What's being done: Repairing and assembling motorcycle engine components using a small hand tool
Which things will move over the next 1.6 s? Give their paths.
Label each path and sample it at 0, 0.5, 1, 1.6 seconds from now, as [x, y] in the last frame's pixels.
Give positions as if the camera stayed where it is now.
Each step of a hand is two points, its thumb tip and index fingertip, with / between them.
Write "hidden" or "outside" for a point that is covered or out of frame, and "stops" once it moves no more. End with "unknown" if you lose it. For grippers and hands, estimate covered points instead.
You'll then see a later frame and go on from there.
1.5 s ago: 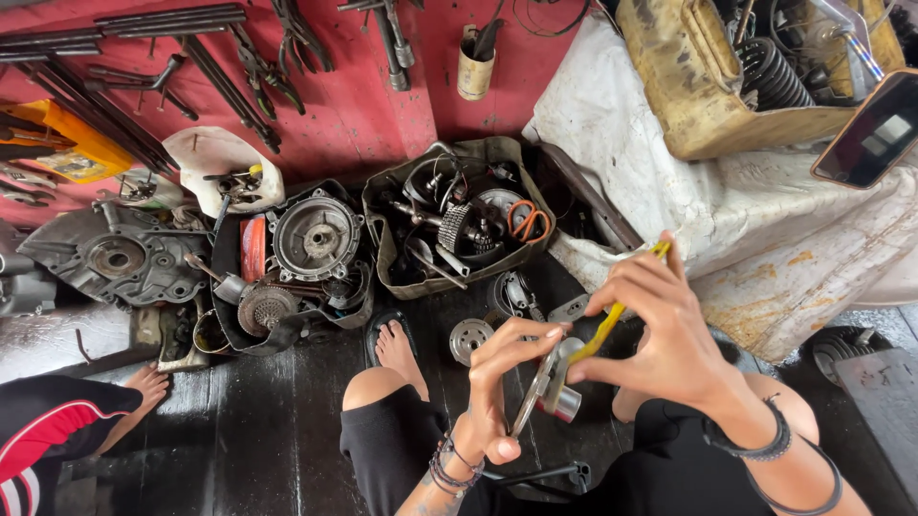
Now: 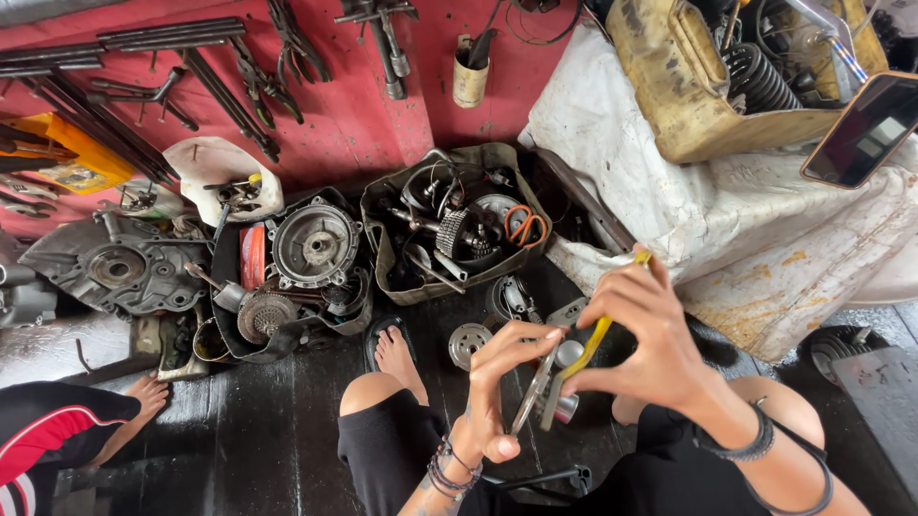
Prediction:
yellow-handled wire brush: [594, 341] [616, 305] [593, 349] [626, 315]
left hand: [513, 445]/[556, 341] [504, 447]/[552, 338] [509, 443]/[557, 341] [541, 456]/[553, 339]
right hand: [561, 388]/[586, 324] [572, 355]/[607, 310] [557, 391]/[594, 336] [591, 363]/[618, 315]

